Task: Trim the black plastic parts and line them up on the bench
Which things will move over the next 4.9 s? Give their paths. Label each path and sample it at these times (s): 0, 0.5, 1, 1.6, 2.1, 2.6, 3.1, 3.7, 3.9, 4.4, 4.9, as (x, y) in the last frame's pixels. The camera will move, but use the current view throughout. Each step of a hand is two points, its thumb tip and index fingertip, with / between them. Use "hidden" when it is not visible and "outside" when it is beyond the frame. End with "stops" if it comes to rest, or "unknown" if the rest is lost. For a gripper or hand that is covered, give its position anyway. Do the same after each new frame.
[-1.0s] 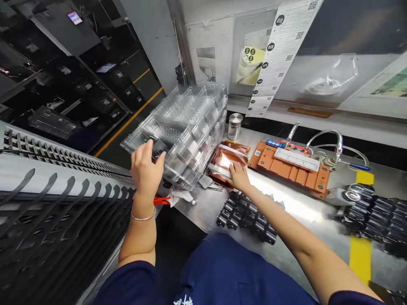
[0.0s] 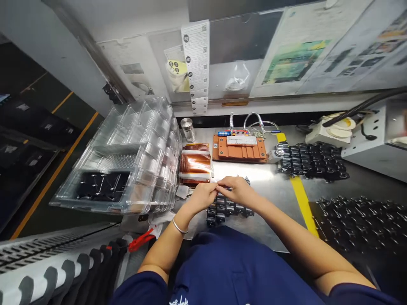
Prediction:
amber film strip: (215, 184) (284, 227) outside outside outside outside outside (346, 212) (311, 182) (275, 157) (245, 142)
left hand: (216, 190)/(218, 195) (280, 230)/(275, 234) outside outside unknown
right hand: (217, 187)/(216, 189) (287, 229)/(280, 228) outside outside unknown

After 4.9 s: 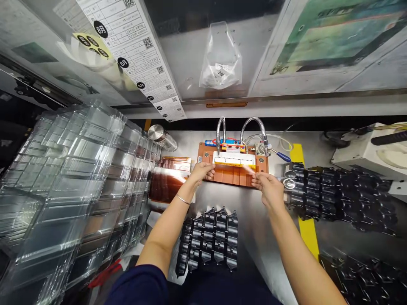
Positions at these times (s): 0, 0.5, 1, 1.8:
right hand: (255, 173)/(257, 175) (250, 167)/(255, 170) (250, 167)/(255, 170) (248, 184)/(250, 184)

